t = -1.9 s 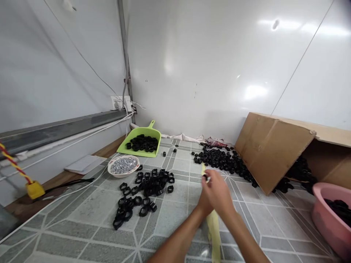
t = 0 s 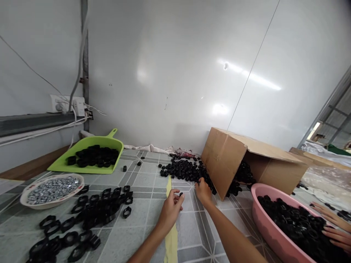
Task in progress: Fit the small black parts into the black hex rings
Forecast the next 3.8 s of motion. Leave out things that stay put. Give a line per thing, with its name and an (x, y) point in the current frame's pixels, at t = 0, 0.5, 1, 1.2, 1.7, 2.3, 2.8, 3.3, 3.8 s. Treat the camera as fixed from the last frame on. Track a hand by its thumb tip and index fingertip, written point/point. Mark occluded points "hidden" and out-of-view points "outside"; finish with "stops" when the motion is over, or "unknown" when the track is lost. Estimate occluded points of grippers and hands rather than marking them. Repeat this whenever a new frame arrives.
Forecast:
black hex ring: (180, 194) (183, 195) (187, 197) stops
small black plastic insert: hidden (194, 190) (188, 196) stops
left hand: (185, 194)/(182, 193) (188, 195)/(186, 195) (189, 194)/(188, 197) (190, 194)/(189, 197) (189, 194)/(189, 200) (188, 194)/(188, 204) (189, 194)/(191, 199) stops
right hand: (198, 183)/(199, 182) (195, 187)/(192, 194) (190, 197)/(187, 202) (191, 198)/(187, 204) (190, 197)/(187, 195) (190, 201)/(189, 198) (190, 199)/(187, 197) (190, 197)/(187, 196) (188, 200)/(186, 196)

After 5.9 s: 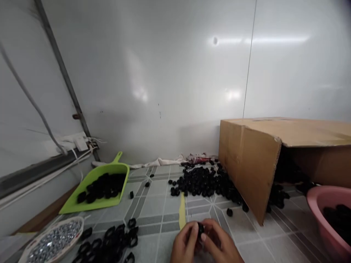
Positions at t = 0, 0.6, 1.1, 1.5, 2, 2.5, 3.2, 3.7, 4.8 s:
black hex ring: (200, 229) (205, 234) (202, 234) (205, 232) (203, 233) (201, 234) (200, 237) (203, 235) (202, 230)
small black plastic insert: (201, 229) (207, 234) (203, 232) (206, 231) (204, 232) (202, 234) (201, 236) (204, 234) (203, 229)
left hand: (200, 227)/(205, 230) (204, 227)/(205, 229) (202, 226)/(203, 225) (206, 229)/(208, 229) (201, 226)/(204, 238) (200, 225)/(203, 239) (199, 224)/(200, 247) (202, 228)/(204, 237) (200, 226)/(203, 233)
right hand: (204, 235)/(199, 228) (209, 225)/(208, 244) (207, 233)/(203, 229) (208, 233)/(203, 227) (207, 237)/(203, 228) (211, 242)/(201, 234) (211, 244)/(199, 236) (206, 232)/(204, 239) (207, 232)/(204, 227)

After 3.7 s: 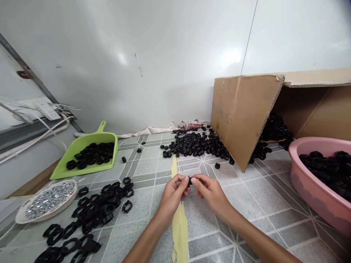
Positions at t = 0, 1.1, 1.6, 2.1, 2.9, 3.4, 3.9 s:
left hand: (189, 177)/(191, 184) (187, 175)/(190, 181) (190, 177)/(192, 184) (191, 178)/(192, 185) (192, 179)/(196, 182) (191, 178)/(195, 179) (193, 179)/(197, 179)
right hand: (193, 180)/(191, 185) (193, 179)/(191, 177) (195, 176)/(194, 187) (193, 179)/(194, 185) (193, 179)/(195, 192) (192, 181)/(193, 189) (194, 177)/(197, 193)

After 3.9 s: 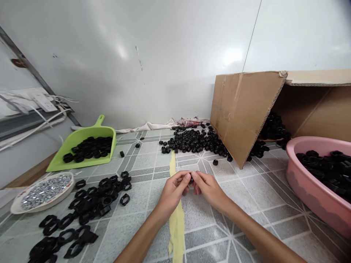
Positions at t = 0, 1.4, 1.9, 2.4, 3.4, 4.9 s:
black hex ring: (191, 179) (198, 184) hidden hidden hidden hidden
black hex ring: hidden hidden hidden hidden (139, 174) (175, 183)
small black plastic insert: hidden hidden hidden hidden (185, 148) (177, 183)
left hand: (192, 174)/(195, 174) (186, 183)/(182, 171) (188, 178)/(182, 174) (123, 180)/(124, 175) (143, 177)/(139, 168) (174, 186)/(177, 178)
right hand: (193, 171)/(195, 187) (202, 186)/(196, 175) unknown

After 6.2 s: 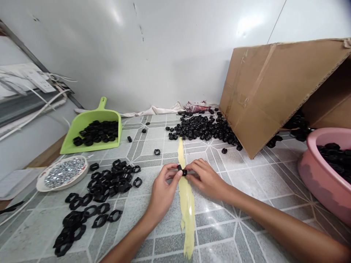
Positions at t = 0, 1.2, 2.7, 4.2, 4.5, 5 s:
black hex ring: (182, 170) (186, 173) (186, 172) (187, 174) (186, 174) (206, 193)
small black plastic insert: (184, 172) (187, 172) (188, 172) (188, 173) (187, 174) (207, 193)
left hand: (181, 172)/(178, 167) (186, 177)/(185, 168) (187, 177)/(184, 169) (188, 179)/(187, 171) (187, 179)/(187, 171) (191, 195)/(195, 182)
right hand: (189, 176)/(184, 173) (189, 176)/(186, 170) (192, 166)/(195, 178) (190, 171)/(188, 175) (189, 174)/(188, 177) (206, 199)/(203, 190)

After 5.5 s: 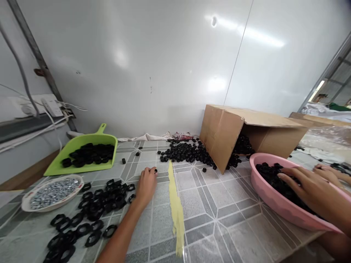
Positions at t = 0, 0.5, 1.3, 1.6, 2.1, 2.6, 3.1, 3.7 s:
black hex ring: (155, 171) (164, 170) (167, 169) stops
small black plastic insert: hidden hidden (176, 167) (174, 165) (172, 169) (170, 170) stops
left hand: (158, 172)/(158, 169) (170, 171)/(166, 170) (170, 170)/(168, 166) (171, 169)/(171, 168) (171, 169)/(171, 167) (170, 169)/(171, 170) stops
right hand: (284, 183)/(271, 179) (203, 172)/(199, 171) (176, 166)/(177, 165) (174, 166)/(173, 165) (172, 171)/(171, 169) (171, 174)/(169, 172) (171, 170)/(171, 168) (172, 169)/(172, 174)

